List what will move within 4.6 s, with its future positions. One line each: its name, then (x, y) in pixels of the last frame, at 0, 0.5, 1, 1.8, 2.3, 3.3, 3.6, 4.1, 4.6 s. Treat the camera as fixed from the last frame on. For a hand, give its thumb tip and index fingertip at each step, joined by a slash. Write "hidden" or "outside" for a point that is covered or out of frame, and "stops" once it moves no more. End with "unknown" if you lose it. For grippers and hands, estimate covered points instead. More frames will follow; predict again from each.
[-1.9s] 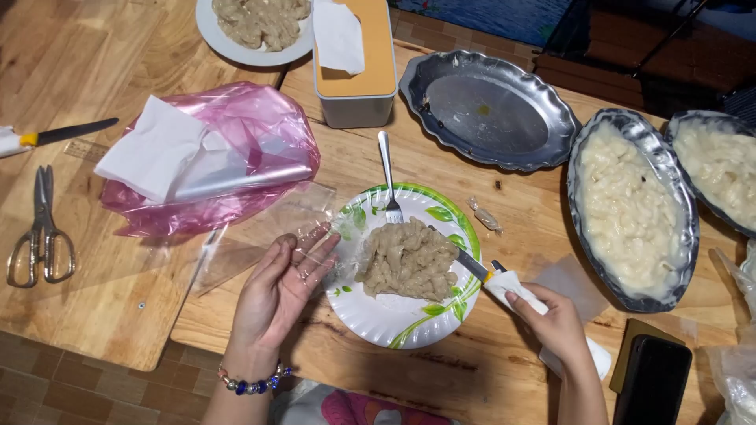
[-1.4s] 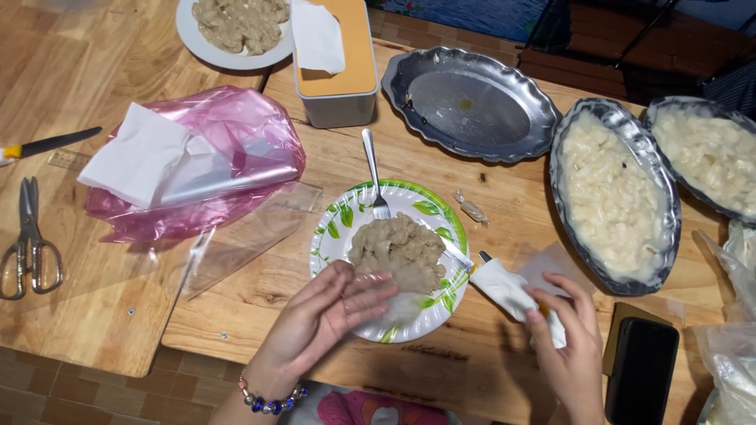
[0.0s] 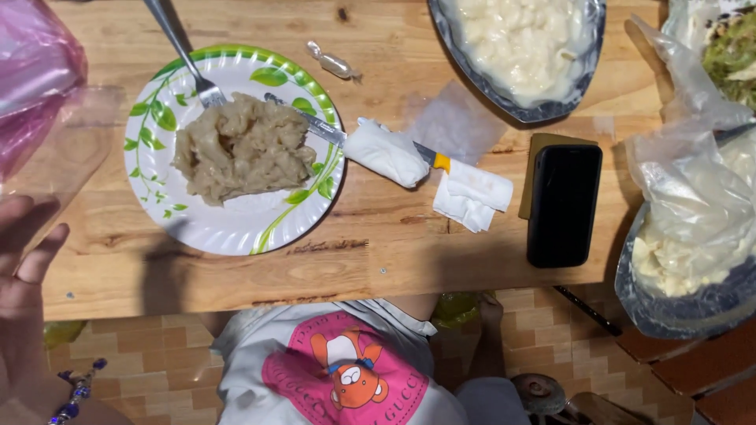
small beige wrapped candy: (334, 65) (334, 65) (334, 65) (298, 143) (283, 158) (243, 157) (234, 157) (261, 171) (243, 158)
left hand: outside outside (137, 117)/(180, 104) (184, 135)/(180, 56) (179, 119)/(160, 115) (116, 123)/(115, 123) (96, 117)/(114, 138) (144, 146)/(118, 132) (156, 106)/(102, 156)
right hand: (477, 291)/(480, 292) (465, 320)/(460, 309) (465, 208)/(434, 193) (245, 130)/(250, 110) (262, 111)/(259, 93) (221, 122)/(222, 118) (184, 82)/(195, 121) (219, 133)/(242, 147) (221, 73)/(208, 87)

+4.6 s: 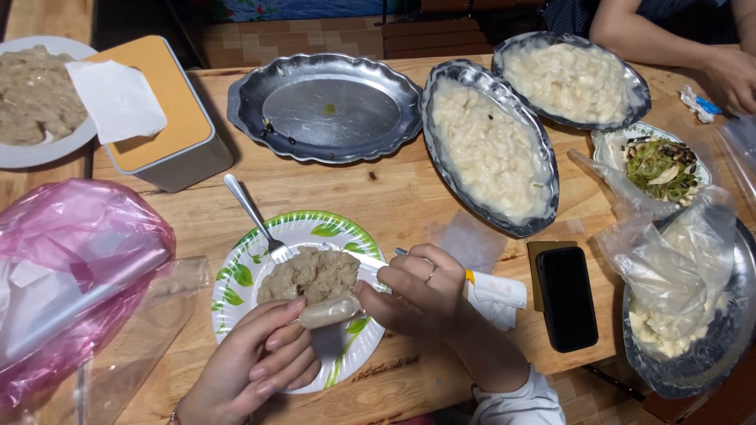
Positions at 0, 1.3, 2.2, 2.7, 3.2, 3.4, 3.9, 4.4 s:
small beige wrapped candy: (330, 311) (348, 283) (349, 297) (339, 317) (345, 316) (343, 304) (340, 317) (341, 320)
left hand: (303, 300)/(272, 347) (355, 309)/(332, 286) (345, 320)/(331, 331) (341, 317)/(322, 335) (340, 313)/(310, 342) (337, 306)/(307, 331) (328, 319)/(322, 313) (323, 308)/(327, 309)
right hand: (366, 281)/(361, 292) (387, 267)/(380, 285) (372, 293)/(358, 275) (358, 319)/(356, 304) (343, 328)/(345, 308) (337, 313)/(343, 293) (344, 327)/(348, 309) (350, 330)/(347, 311)

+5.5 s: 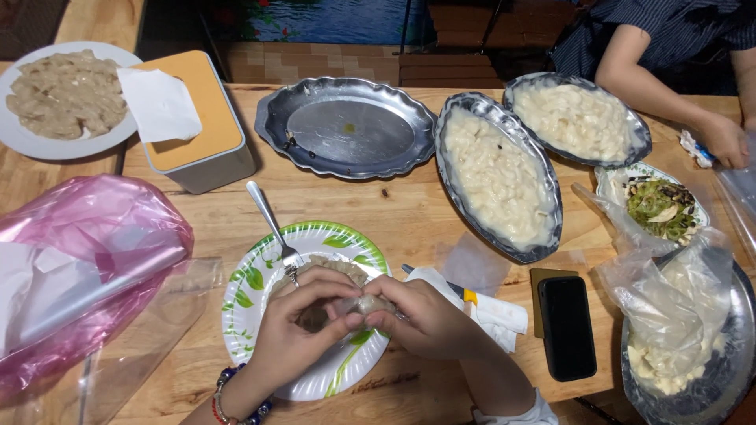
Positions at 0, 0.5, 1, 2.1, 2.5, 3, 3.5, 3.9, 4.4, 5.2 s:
small beige wrapped candy: (371, 306) (364, 306) (365, 319) (361, 308) (347, 297) (348, 300) (342, 295) (345, 286) (351, 304) (330, 412)
crinkled clear outer candy wrapper: hidden hidden hidden hidden hidden hidden (359, 301) (363, 294) (377, 302) outside
left hand: (360, 316)/(359, 298) (349, 303)/(346, 305) (340, 308)/(340, 310) (362, 318)/(361, 296) (356, 308)/(361, 282) (363, 317)/(345, 266) (360, 308)/(349, 288) (359, 293)/(357, 273) (374, 321)/(370, 293) (331, 389)/(346, 389)
right hand: (369, 316)/(365, 309) (345, 336)/(351, 299) (363, 307)/(354, 334) (369, 333)/(383, 311) (363, 297)/(374, 292) (360, 302)/(366, 302) (370, 287)/(360, 282) (376, 282)/(366, 278) (385, 283)/(373, 279) (529, 410)/(521, 415)

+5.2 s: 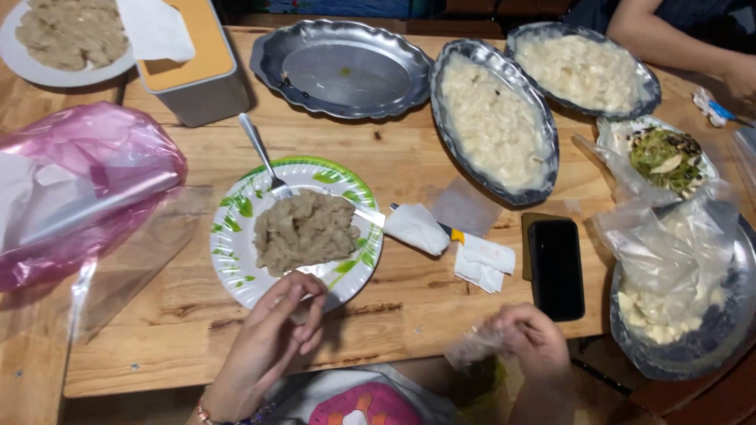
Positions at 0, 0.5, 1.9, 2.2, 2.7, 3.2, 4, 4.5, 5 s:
small beige wrapped candy: (300, 312) hidden (326, 244) (334, 210) (325, 197) (332, 202) (351, 211) (325, 215) (338, 190)
left hand: (302, 290)/(317, 294) (259, 354)/(275, 356) (336, 256)/(326, 224) (309, 216)/(309, 197) (313, 204)/(313, 181) (308, 202)/(314, 189) (311, 204)/(316, 189) (313, 190)/(326, 182) (298, 181)/(323, 177)
right hand: (502, 327)/(494, 333) (485, 357)/(485, 364) (336, 253)/(333, 238) (346, 233)/(346, 207) (338, 211)/(332, 196) (341, 222)/(340, 192) (384, 214)/(380, 198) (347, 219)/(348, 214) (366, 187)/(366, 180)

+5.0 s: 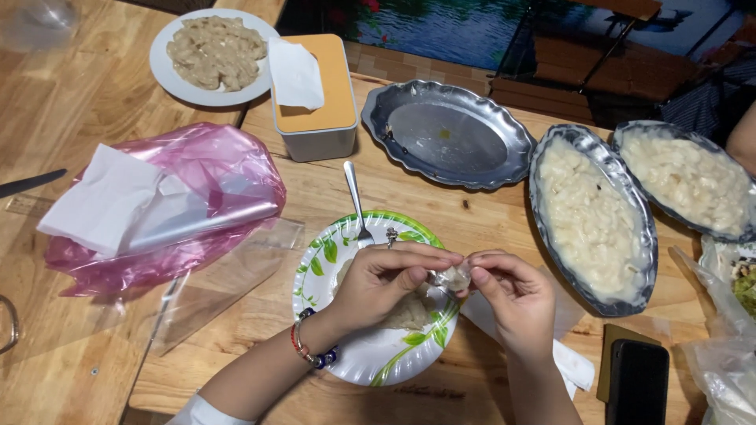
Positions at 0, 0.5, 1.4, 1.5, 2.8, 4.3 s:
left hand: (427, 271)/(449, 269) (452, 285)/(451, 269) (454, 295)/(447, 269) (451, 292)/(445, 267) (449, 289)/(438, 254) (445, 288)/(439, 248)
right hand: (473, 275)/(474, 267) (465, 274)/(470, 261) (473, 266)/(467, 248) (481, 267)/(492, 240) (492, 275)/(490, 253) (484, 285)/(480, 286)

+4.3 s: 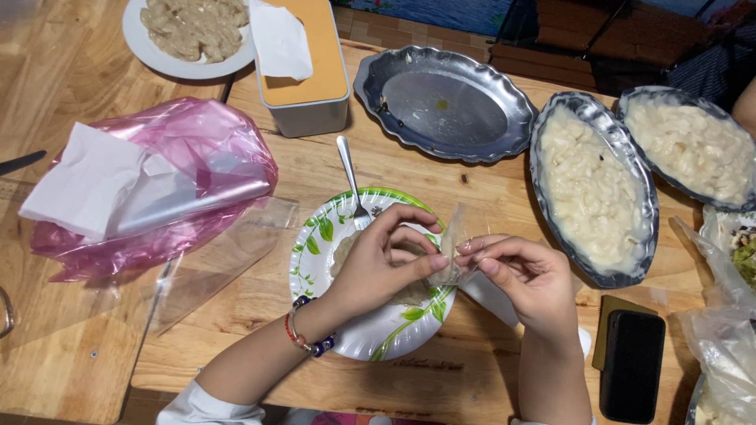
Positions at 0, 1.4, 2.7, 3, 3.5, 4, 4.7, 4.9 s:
knife with tissue-wrapped yellow handle: (472, 283) (472, 283) (472, 283) (469, 280) (505, 287) (426, 317) (408, 324) (424, 318)
small beige wrapped candy: (446, 250) (444, 242) (430, 244) (374, 252) (359, 271) (371, 254) (379, 262) (387, 262)
clear inner candy film: (452, 246) (453, 239) (425, 236) (375, 246) (350, 268) (363, 255) (359, 264) (360, 262)
left hand: (442, 264)/(436, 223) (433, 253)/(436, 245) (397, 245)/(397, 246) (346, 260)/(350, 255) (331, 283)/(332, 282) (352, 282)/(350, 285) (352, 285)/(350, 291) (348, 290)/(346, 298)
right hand: (482, 260)/(478, 260) (478, 257)/(474, 255) (491, 230)/(481, 229) (485, 304)/(501, 264) (513, 324)/(531, 307) (437, 363)/(451, 341) (420, 370)/(427, 344) (434, 362)/(445, 341)

